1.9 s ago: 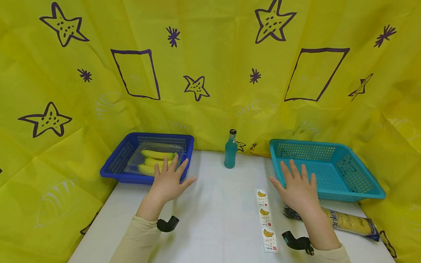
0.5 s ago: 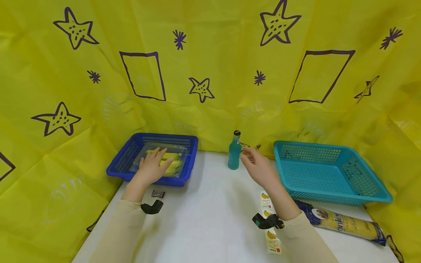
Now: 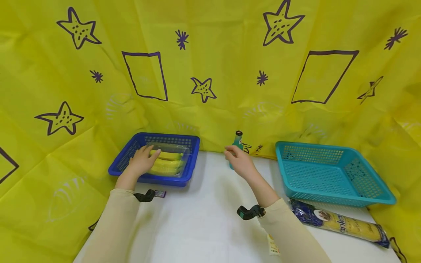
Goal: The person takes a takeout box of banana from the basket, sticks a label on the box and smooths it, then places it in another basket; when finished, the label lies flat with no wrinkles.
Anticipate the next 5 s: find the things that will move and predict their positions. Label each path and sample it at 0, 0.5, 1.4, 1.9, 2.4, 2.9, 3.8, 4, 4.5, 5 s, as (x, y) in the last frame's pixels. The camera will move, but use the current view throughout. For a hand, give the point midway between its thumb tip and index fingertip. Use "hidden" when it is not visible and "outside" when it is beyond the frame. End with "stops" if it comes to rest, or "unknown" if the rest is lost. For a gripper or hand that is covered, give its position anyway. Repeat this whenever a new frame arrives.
clear plastic box of bananas: (164, 161) (164, 161) (164, 160) (164, 160) (164, 160) (161, 160) (160, 160) (161, 160) (160, 158) (162, 151)
left hand: (159, 148) (150, 144) (146, 146) (146, 147) (146, 148) (143, 147) (143, 149) (143, 149) (140, 147) (138, 138)
right hand: (227, 149) (213, 149) (198, 147) (191, 148) (187, 148) (185, 149) (183, 153) (183, 152) (181, 151) (185, 147)

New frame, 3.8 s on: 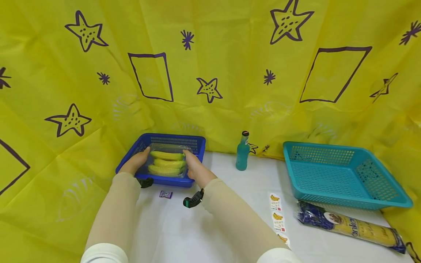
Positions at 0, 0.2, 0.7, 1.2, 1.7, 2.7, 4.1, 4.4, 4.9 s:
clear plastic box of bananas: (166, 161) (166, 161) (166, 159) (168, 152) (174, 149) (214, 157) (241, 184) (239, 186) (237, 189)
left hand: (149, 150) (149, 150) (146, 147) (145, 139) (152, 135) (188, 143) (214, 169) (214, 171) (213, 175)
right hand: (189, 154) (189, 153) (187, 151) (191, 148) (201, 146) (248, 148) (277, 170) (275, 173) (270, 178)

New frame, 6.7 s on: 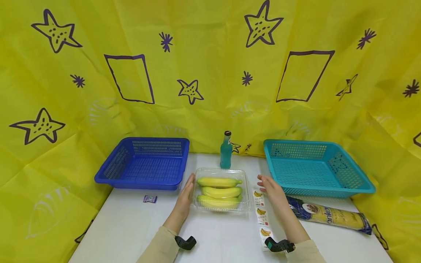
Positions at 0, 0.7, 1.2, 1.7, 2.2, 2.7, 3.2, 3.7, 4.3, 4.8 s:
right hand: (263, 177) (260, 200) stops

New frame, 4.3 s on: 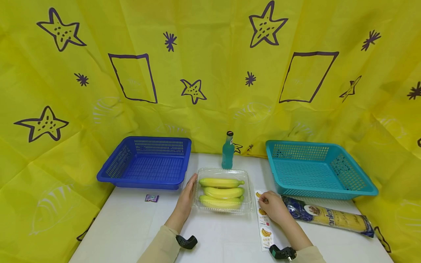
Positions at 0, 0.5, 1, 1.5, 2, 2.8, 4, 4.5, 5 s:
left hand: (197, 179) (197, 178) (217, 187) (262, 237) (271, 234) stops
right hand: (264, 203) (262, 203) (263, 203) (263, 203) (264, 203) (264, 200) (269, 191) stops

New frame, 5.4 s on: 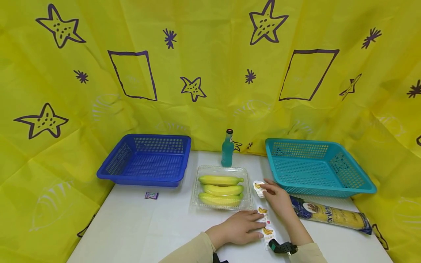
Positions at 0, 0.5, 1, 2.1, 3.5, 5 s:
white banana label sticker: (259, 188) (260, 189) (260, 188) (261, 185) (258, 182) (224, 178)
right hand: (266, 189) (266, 186) (266, 186) (267, 184) (262, 182) (227, 177)

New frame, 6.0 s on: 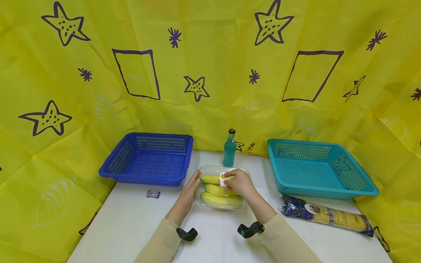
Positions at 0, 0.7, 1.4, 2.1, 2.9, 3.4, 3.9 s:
right hand: (226, 180) (226, 183) (229, 182) (231, 183) (227, 182) (230, 177) (251, 172)

